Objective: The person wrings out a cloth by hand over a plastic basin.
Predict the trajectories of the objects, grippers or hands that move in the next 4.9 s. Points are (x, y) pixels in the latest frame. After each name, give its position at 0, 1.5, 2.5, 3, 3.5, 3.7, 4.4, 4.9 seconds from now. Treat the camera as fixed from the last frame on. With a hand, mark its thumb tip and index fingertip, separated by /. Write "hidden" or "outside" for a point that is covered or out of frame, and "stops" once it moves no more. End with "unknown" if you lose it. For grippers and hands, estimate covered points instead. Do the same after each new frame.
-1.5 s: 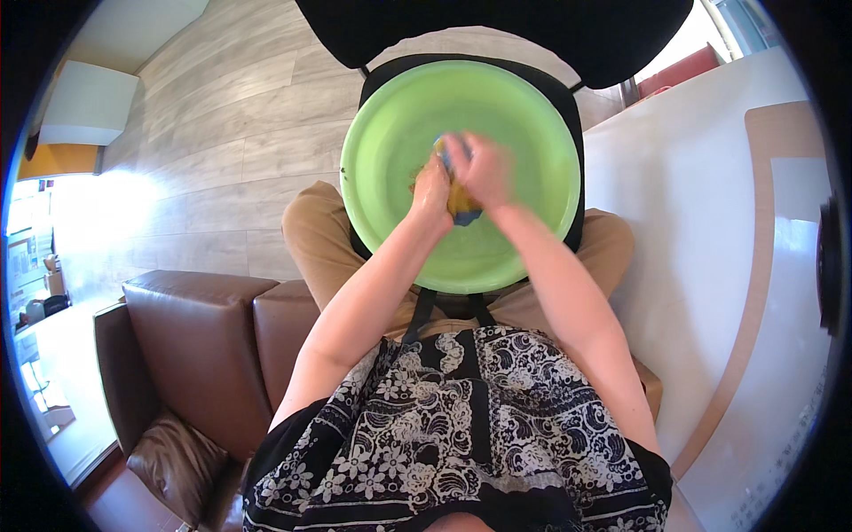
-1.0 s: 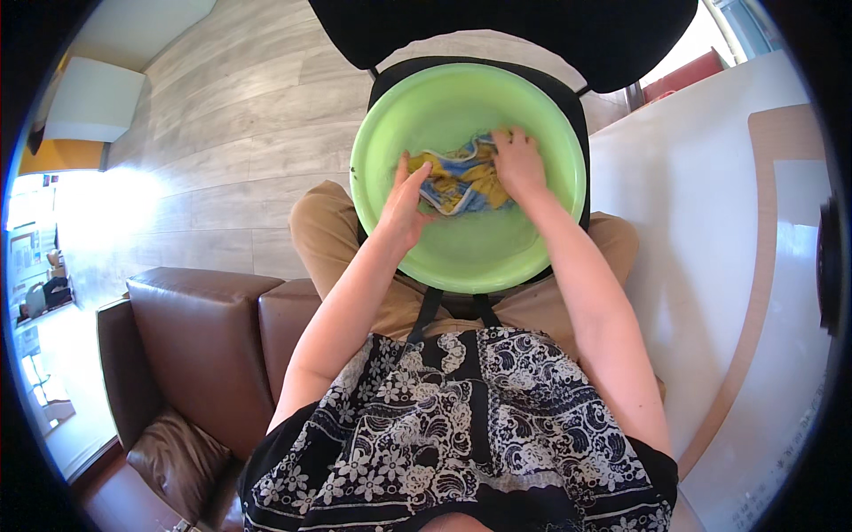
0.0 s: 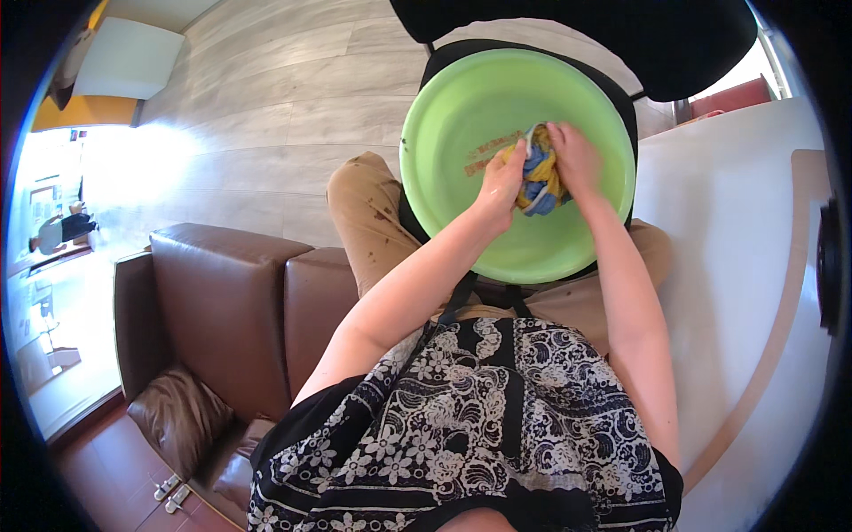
yellow and blue checkered cloth: (538, 173) (520, 188) (514, 185) (535, 199) (551, 184) (537, 200) (530, 209) (535, 189)
left hand: (520, 147)/(528, 148) (530, 194)/(504, 163) (491, 157)/(485, 144) (510, 147)/(522, 155) (513, 148)/(529, 158) (518, 155)/(535, 163) (492, 138)/(514, 142) (525, 136)/(539, 149)
right hand: (550, 127)/(555, 133) (544, 186)/(535, 156) (531, 176)/(531, 164) (531, 168)/(535, 161) (505, 163)/(515, 170) (536, 141)/(542, 155) (487, 157)/(500, 162) (538, 131)/(539, 144)

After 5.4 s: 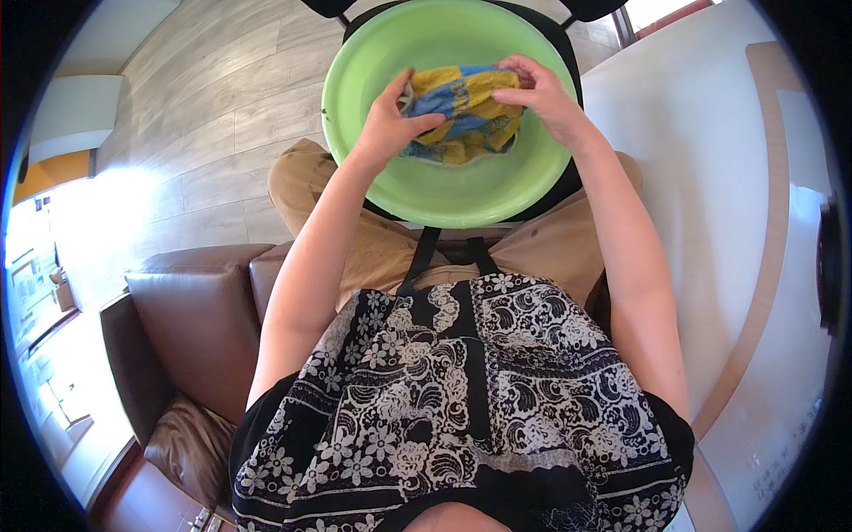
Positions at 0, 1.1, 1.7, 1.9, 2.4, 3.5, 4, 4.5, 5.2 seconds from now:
yellow and blue checkered cloth: (461, 112) (473, 126) (479, 134) (474, 114) (449, 116) (447, 111) (469, 111) (463, 142) (449, 127)
left hand: (443, 117)/(414, 77) (447, 102)/(465, 103) (445, 100)/(457, 104) (446, 144)/(428, 123) (420, 97)/(448, 91) (367, 70)/(378, 52) (441, 122)/(428, 102) (445, 87)/(458, 87) (402, 95)/(425, 103)
right hand: (492, 97)/(493, 79) (440, 116)/(453, 101) (468, 85)/(476, 79) (491, 57)/(480, 46) (425, 105)/(442, 101) (504, 107)/(497, 84) (503, 87)/(497, 53) (445, 85)/(457, 93) (502, 68)/(471, 83)

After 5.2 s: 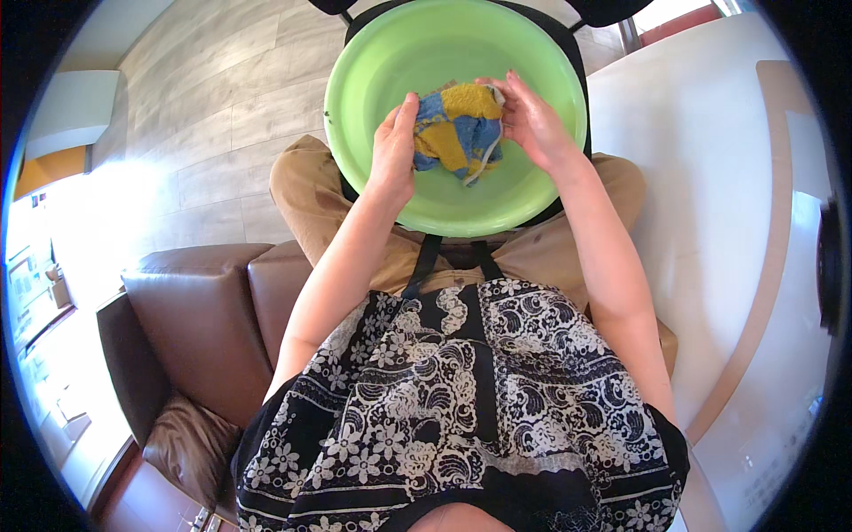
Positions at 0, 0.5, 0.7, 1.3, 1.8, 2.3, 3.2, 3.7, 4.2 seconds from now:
yellow and blue checkered cloth: (457, 129) (452, 130) (449, 130) (448, 137) (441, 132) (456, 128) (470, 123) (475, 117) (486, 110)
left hand: (410, 95)/(433, 104) (403, 99)/(420, 105) (399, 100)/(418, 106) (400, 102)/(414, 109) (409, 99)/(419, 94) (395, 81)/(421, 82) (325, 89)/(415, 68) (383, 99)/(400, 93) (406, 97)/(422, 100)
right hand: (514, 71)/(480, 85) (534, 84)/(498, 84) (528, 98)/(503, 87) (521, 107)/(509, 98) (462, 123)/(461, 114) (490, 89)/(480, 80) (488, 86)/(489, 57) (474, 67)/(481, 82) (493, 72)/(480, 63)

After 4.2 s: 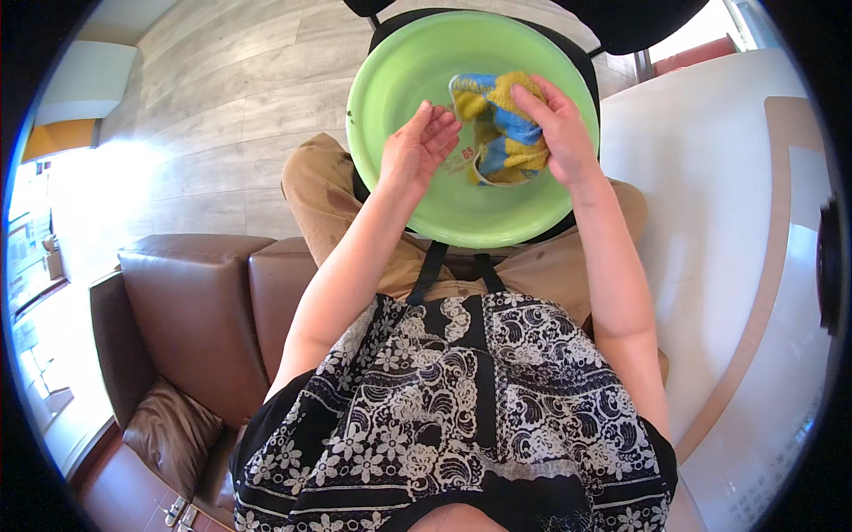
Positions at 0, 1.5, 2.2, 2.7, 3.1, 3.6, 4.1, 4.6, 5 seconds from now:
yellow and blue checkered cloth: (505, 126) (481, 145) (484, 152) (505, 143) (496, 158) (501, 151) (477, 153) (484, 156) (483, 148)
left hand: (427, 106)/(441, 110) (411, 105)/(484, 114) (429, 126)/(472, 125) (447, 130)/(485, 121) (447, 123)/(465, 123) (427, 110)/(466, 111) (412, 96)/(482, 106) (434, 107)/(487, 120) (459, 99)/(466, 101)
right hand: (515, 91)/(502, 80) (449, 123)/(453, 114) (459, 98)/(463, 112) (506, 92)/(518, 95) (495, 123)/(502, 107) (497, 107)/(504, 97) (462, 123)/(461, 105) (477, 103)/(474, 108) (503, 109)/(480, 105)

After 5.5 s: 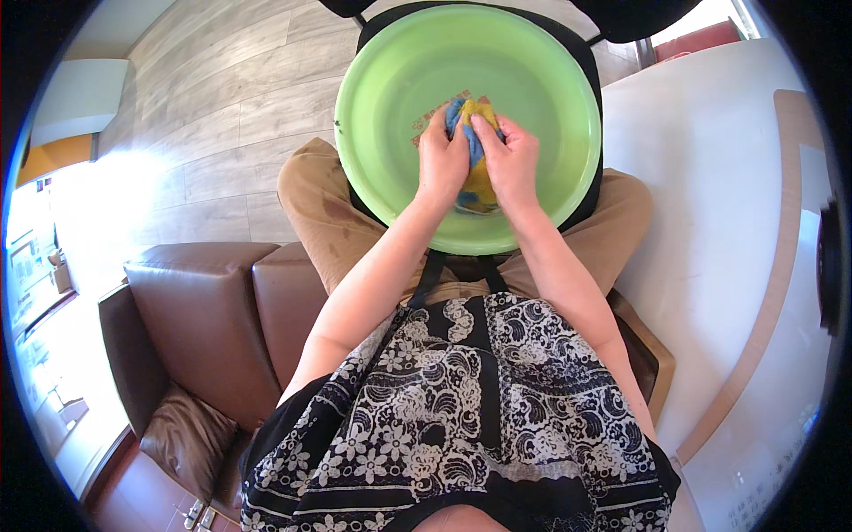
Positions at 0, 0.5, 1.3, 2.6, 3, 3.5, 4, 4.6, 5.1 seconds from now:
yellow and blue checkered cloth: (475, 152) (479, 159) (471, 153) (491, 146) (489, 165) (487, 159) (491, 146) (482, 160) (472, 135)
left hand: (460, 118)/(456, 106) (456, 136)/(458, 98) (461, 122)/(454, 100) (450, 116)/(456, 104) (465, 120)/(488, 126) (475, 117)/(489, 126) (475, 148)/(470, 137) (460, 118)/(480, 123) (436, 99)/(430, 96)
right hand: (477, 118)/(473, 129) (471, 125)/(471, 134) (474, 123)/(460, 119) (524, 106)/(516, 102) (477, 108)/(487, 116) (492, 107)/(485, 99) (511, 114)/(497, 99) (481, 102)/(490, 113) (503, 79)/(518, 79)

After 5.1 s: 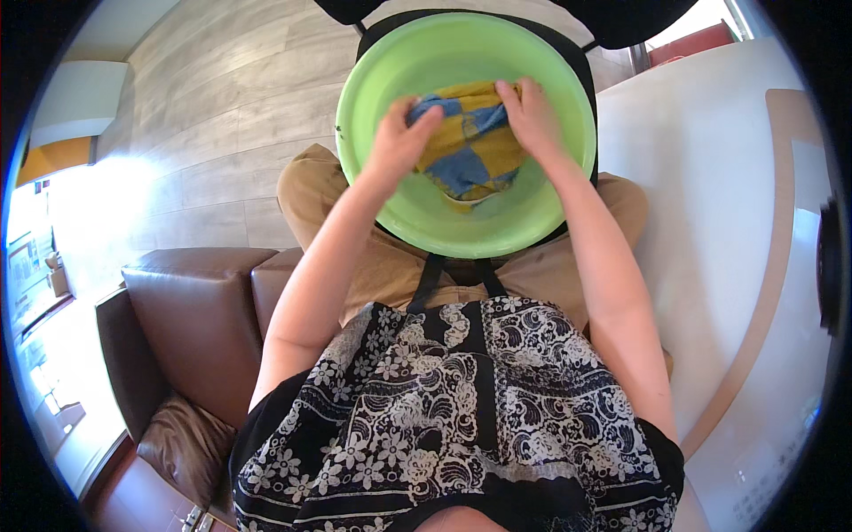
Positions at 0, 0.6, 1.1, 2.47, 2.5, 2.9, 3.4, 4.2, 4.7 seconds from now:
yellow and blue checkered cloth: (469, 141) (466, 159) (431, 141) (465, 152) (465, 152) (470, 153) stops
left hand: (433, 106)/(427, 103) (444, 143)/(436, 118) (429, 103)/(448, 102) (416, 119)/(415, 116) (415, 119)/(413, 116) (414, 131)/(410, 103) (418, 116)/(424, 113) (420, 124)/(450, 121) (413, 115)/(467, 121)
right hand: (498, 86)/(513, 85) (482, 126)/(479, 103) (401, 143)/(417, 123) (515, 94)/(520, 105) (514, 93)/(521, 105) (516, 121)/(519, 107) (538, 117)/(542, 122) (497, 128)/(479, 120) (508, 115)/(502, 128)

